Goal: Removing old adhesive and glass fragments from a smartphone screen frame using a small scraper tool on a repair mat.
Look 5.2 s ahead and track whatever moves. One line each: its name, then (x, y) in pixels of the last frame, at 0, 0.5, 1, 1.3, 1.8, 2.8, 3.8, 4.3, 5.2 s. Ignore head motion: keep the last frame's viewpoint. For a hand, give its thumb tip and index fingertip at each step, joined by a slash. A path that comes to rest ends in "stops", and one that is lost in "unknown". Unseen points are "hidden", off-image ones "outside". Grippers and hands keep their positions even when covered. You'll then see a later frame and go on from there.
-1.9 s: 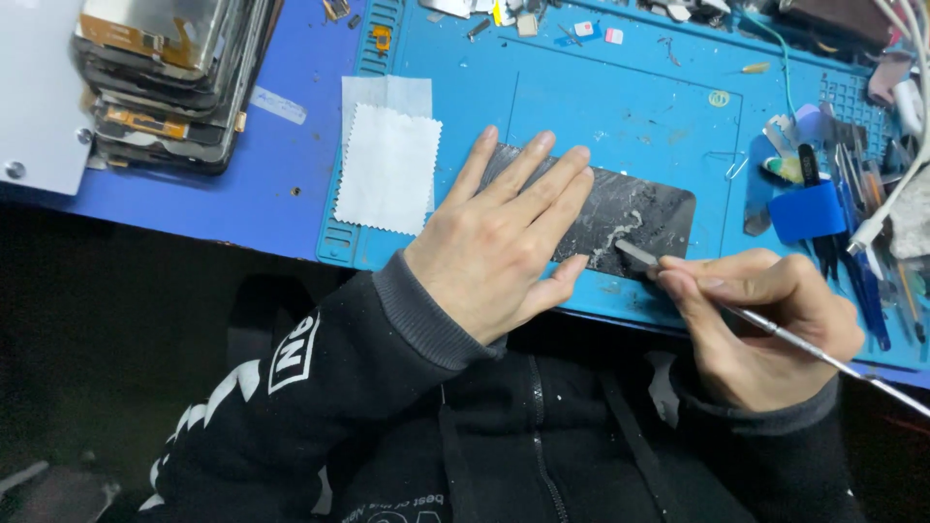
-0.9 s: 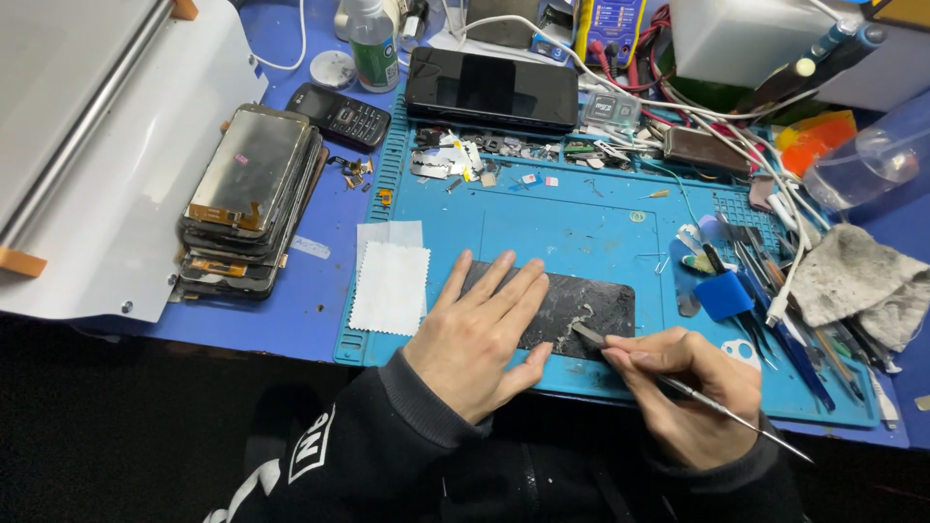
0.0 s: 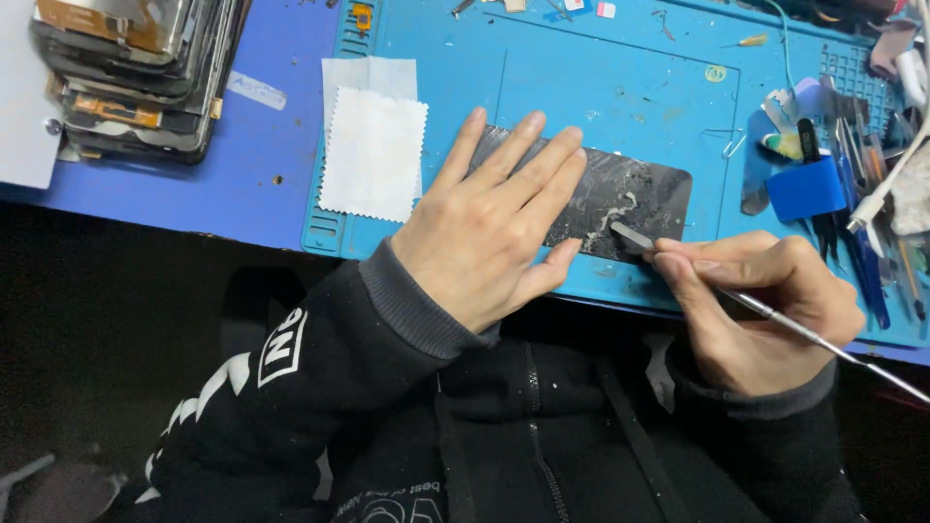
metal scraper tool: (756, 305) (749, 300) (736, 298) (736, 299) (735, 296) (740, 310) (738, 298) (758, 304) (762, 296)
right hand: (672, 251)/(715, 273) (666, 248)/(711, 269) (651, 246)/(708, 272) (658, 243)/(711, 272) (651, 242)/(701, 264) (655, 251)/(703, 277) (654, 243)/(706, 270) (669, 248)/(719, 271) (672, 243)/(727, 273)

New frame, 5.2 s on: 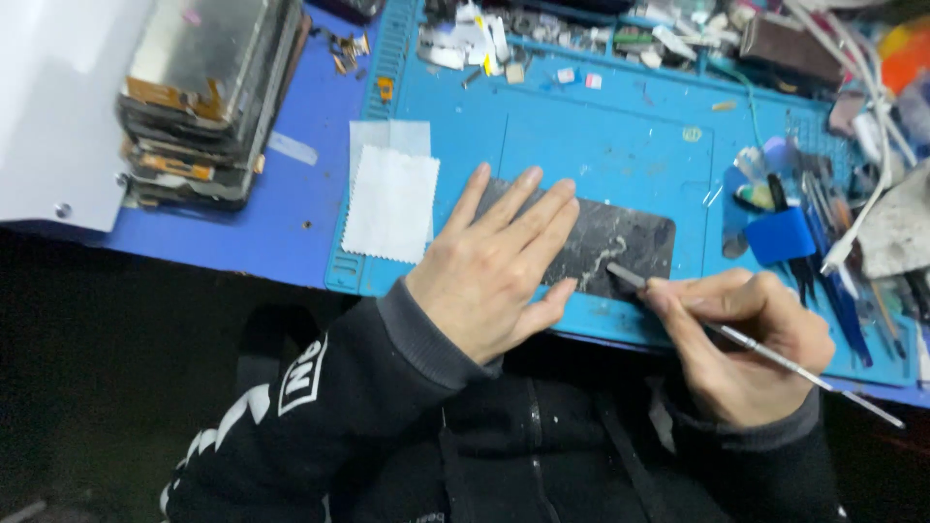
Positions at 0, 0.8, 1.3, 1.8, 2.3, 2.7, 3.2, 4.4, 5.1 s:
metal scraper tool: (741, 338) (726, 339) (754, 327) (741, 343) (758, 318) (758, 321) (759, 328) (719, 345) (726, 345)
right hand: (659, 290)/(709, 318) (650, 294)/(681, 301) (683, 293)/(722, 290) (669, 299)/(698, 292) (684, 290)/(713, 282) (679, 291)/(705, 285) (670, 283)/(706, 297) (642, 292)/(687, 315) (647, 295)/(692, 320)

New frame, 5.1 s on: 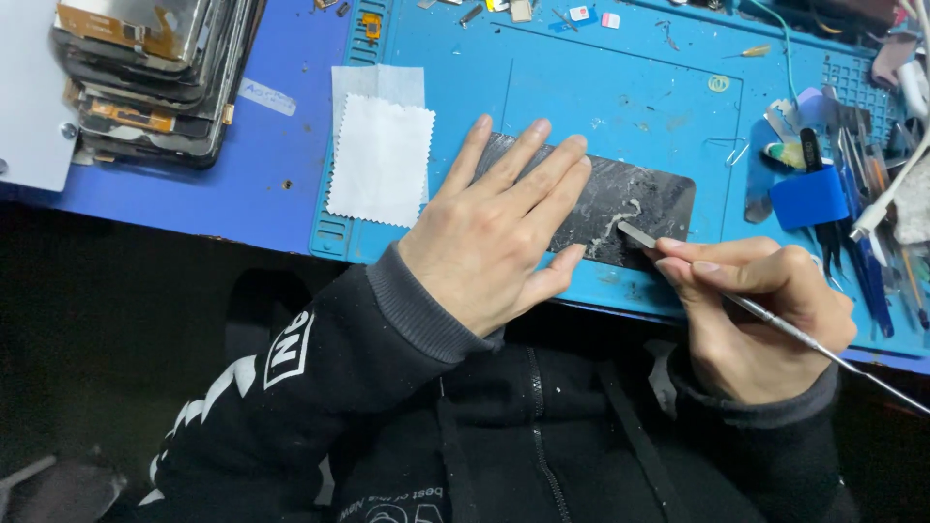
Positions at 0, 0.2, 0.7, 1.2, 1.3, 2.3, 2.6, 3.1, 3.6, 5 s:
metal scraper tool: (759, 312) (747, 308) (747, 312) (762, 308) (747, 304) (753, 313) (740, 317) (736, 334) (719, 325) (727, 320)
right hand: (670, 256)/(721, 284) (667, 254)/(716, 279) (664, 259)/(702, 278) (678, 268)/(707, 278) (668, 263)/(698, 269) (670, 263)/(705, 279) (663, 258)/(699, 293) (657, 271)/(704, 294) (646, 267)/(685, 283) (647, 260)/(693, 282)

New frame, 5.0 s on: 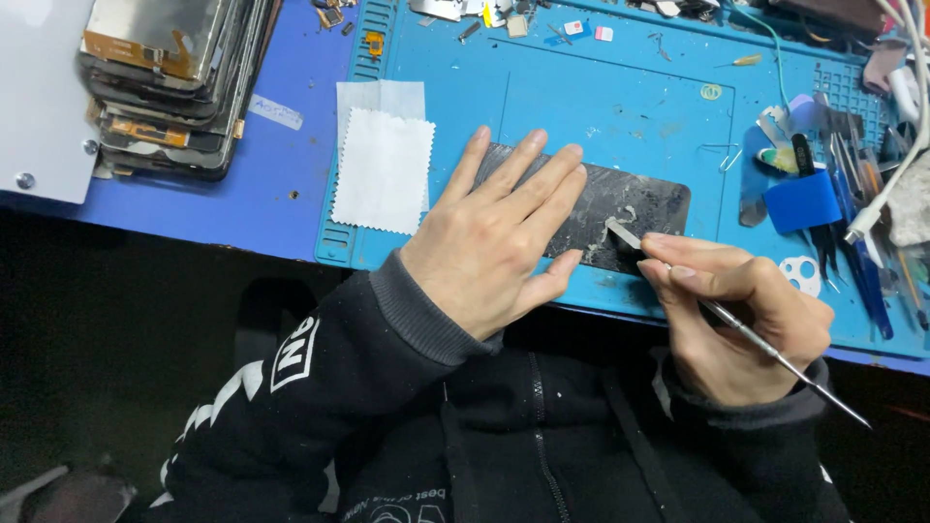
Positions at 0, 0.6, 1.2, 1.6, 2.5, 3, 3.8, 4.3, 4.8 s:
right hand: (647, 259)/(692, 280) (651, 258)/(692, 280) (659, 266)/(691, 273) (667, 274)/(696, 281) (663, 265)/(695, 273) (663, 268)/(695, 272) (664, 271)/(696, 280) (656, 255)/(693, 272) (652, 261)/(694, 284)

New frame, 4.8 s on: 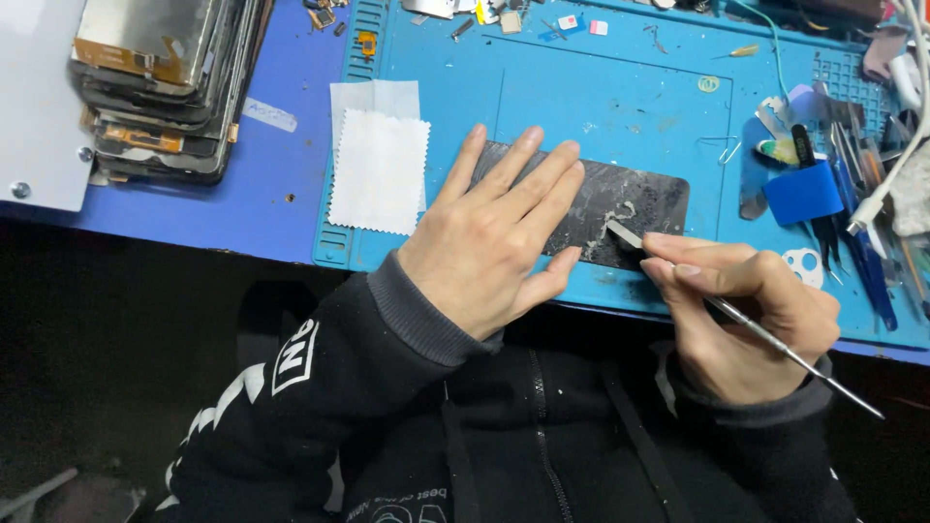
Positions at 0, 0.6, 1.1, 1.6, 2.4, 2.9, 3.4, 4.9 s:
metal scraper tool: (731, 311) (727, 304) (733, 309) (716, 307) (716, 305) (722, 308) (739, 314) (756, 308)
right hand: (651, 258)/(694, 282) (645, 257)/(691, 274) (651, 261)/(694, 280) (640, 262)/(682, 273) (639, 255)/(680, 270) (642, 256)/(685, 275) (654, 264)/(698, 285) (676, 264)/(706, 279)

